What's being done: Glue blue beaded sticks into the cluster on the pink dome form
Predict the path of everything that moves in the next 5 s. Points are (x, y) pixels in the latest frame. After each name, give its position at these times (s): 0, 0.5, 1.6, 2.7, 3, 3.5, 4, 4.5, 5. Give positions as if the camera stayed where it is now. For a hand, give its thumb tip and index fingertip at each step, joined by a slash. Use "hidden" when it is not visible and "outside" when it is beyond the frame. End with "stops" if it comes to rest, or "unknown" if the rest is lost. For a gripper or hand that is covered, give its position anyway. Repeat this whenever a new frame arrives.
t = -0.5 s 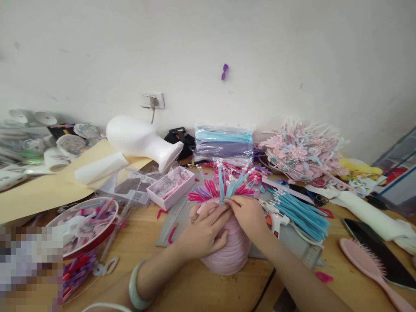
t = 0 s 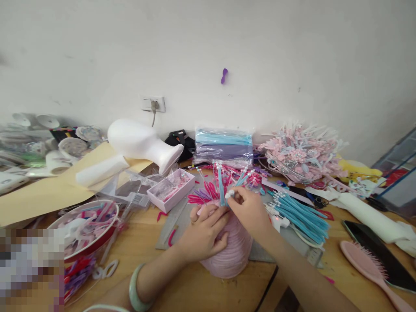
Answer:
bunch of blue pearl-tipped sticks: (229, 196) (231, 188) (229, 185) (229, 191) (228, 195) (276, 191) (262, 219) (274, 227) (310, 250)
left hand: (226, 232)/(232, 213) (223, 232)/(231, 215) (224, 232)/(232, 214) (224, 232)/(232, 213) (224, 232)/(232, 214) (222, 232)/(232, 213) (223, 232)/(231, 212) (232, 252)/(240, 226) (264, 235)/(266, 255)
right hand: (229, 195)/(228, 198) (231, 182)/(232, 192) (252, 180)/(251, 190) (229, 188)/(227, 190) (229, 192)/(222, 198) (260, 189)/(251, 188) (254, 219)/(247, 224) (275, 219)/(259, 229) (270, 233)/(264, 238)

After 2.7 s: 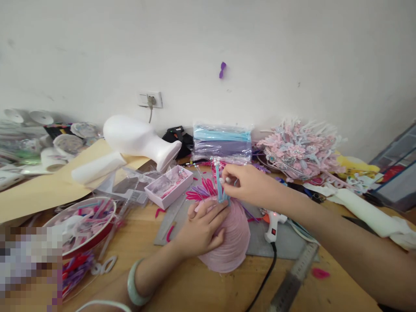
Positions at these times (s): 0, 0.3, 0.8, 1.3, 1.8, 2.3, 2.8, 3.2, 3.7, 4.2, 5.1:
bunch of blue pearl-tipped sticks: (227, 187) (226, 191) (273, 187) (259, 215) (271, 223) (307, 245) (292, 247) (288, 251) (284, 253) (288, 239) (265, 212)
left hand: (222, 228)/(230, 209) (222, 228)/(229, 210) (220, 228)/(229, 209) (221, 228)/(229, 209) (229, 247)/(237, 222) (261, 231)/(263, 250) (253, 220)/(250, 226) (254, 218)/(256, 212) (252, 220)/(250, 229) (256, 218)/(255, 228) (264, 219)/(257, 227)
right hand: (226, 185)/(224, 186) (226, 189)/(220, 195) (258, 185)/(249, 185) (252, 215)/(244, 220) (273, 215)/(256, 225) (267, 229)/(261, 233) (262, 222)/(258, 224) (263, 222)/(259, 232) (260, 223)/(254, 230) (259, 216)/(258, 228) (260, 217)/(267, 234)

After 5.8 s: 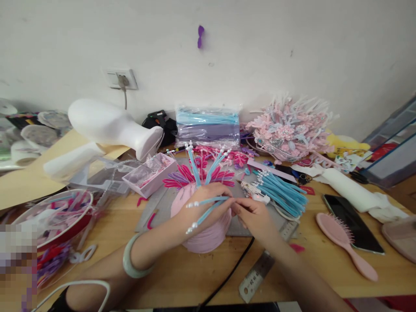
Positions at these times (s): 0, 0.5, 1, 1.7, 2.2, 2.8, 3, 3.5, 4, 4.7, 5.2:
bunch of blue pearl-tipped sticks: (210, 206) (211, 212) (213, 214) (208, 226) (208, 231) (216, 190) (217, 183) (226, 180) (225, 192) (221, 182) (211, 181)
left hand: (234, 198)/(234, 202) (231, 199)/(235, 204) (232, 202)/(232, 212) (231, 205)/(226, 215) (230, 209)/(224, 220) (219, 180)/(213, 185) (227, 196)/(218, 192) (229, 201)/(220, 209) (228, 201)/(223, 210) (228, 194)/(209, 207) (216, 172)/(196, 192)
right hand: (229, 203)/(229, 215) (235, 202)/(232, 212) (238, 200)/(235, 211) (234, 206)/(230, 214) (233, 207)/(229, 217) (222, 208)/(224, 226) (225, 207)/(226, 224) (227, 208)/(229, 225) (226, 208)/(228, 226) (224, 215)/(228, 235) (221, 206)/(226, 224)

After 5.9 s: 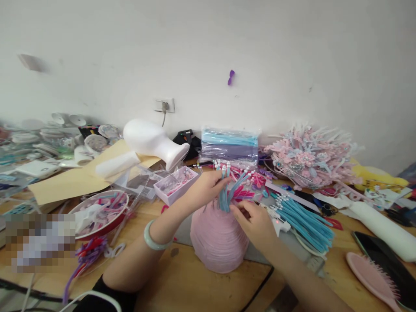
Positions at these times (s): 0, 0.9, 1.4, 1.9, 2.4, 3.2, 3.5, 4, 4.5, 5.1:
left hand: (230, 179)/(222, 188) (233, 180)/(224, 189) (229, 179)/(224, 188) (232, 182)/(225, 188) (229, 185)/(231, 187) (226, 190)/(221, 196) (225, 189)/(222, 190) (227, 187)/(223, 193) (226, 187)/(223, 192) (231, 183)/(219, 191)
right hand: (231, 208)/(235, 217) (231, 212)/(226, 210) (231, 212)/(226, 210) (230, 213)/(225, 211) (229, 215)/(224, 213) (230, 218)/(228, 220) (229, 217)/(228, 219) (228, 220)/(225, 217) (228, 218)/(227, 220) (229, 221)/(227, 221)

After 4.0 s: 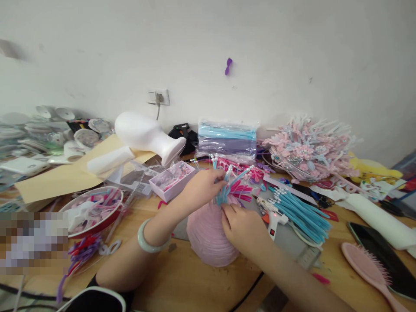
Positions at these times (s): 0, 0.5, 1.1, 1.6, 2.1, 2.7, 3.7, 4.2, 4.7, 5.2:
left hand: (225, 182)/(221, 188) (224, 181)/(220, 187) (229, 178)/(217, 186) (228, 179)/(219, 186) (224, 178)/(219, 182) (224, 177)/(221, 181) (213, 165)/(211, 165) (219, 188)/(215, 193) (219, 187)/(215, 192) (224, 188)/(219, 180)
right hand: (226, 215)/(223, 212) (226, 213)/(225, 215) (228, 216)/(225, 216) (226, 216)/(224, 215) (254, 204)/(256, 215) (264, 217)/(272, 235) (226, 211)/(222, 208) (229, 214)/(224, 214) (231, 217)/(224, 216) (231, 216)/(224, 213)

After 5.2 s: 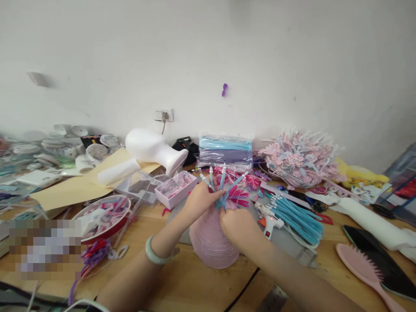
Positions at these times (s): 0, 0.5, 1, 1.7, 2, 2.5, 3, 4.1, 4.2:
left hand: (223, 191)/(218, 185) (226, 188)/(224, 192) (221, 180)/(218, 181) (221, 183)/(214, 180) (218, 185)/(214, 183) (221, 180)/(215, 183) (228, 181)/(215, 191) (222, 180)/(217, 189) (222, 180)/(217, 189)

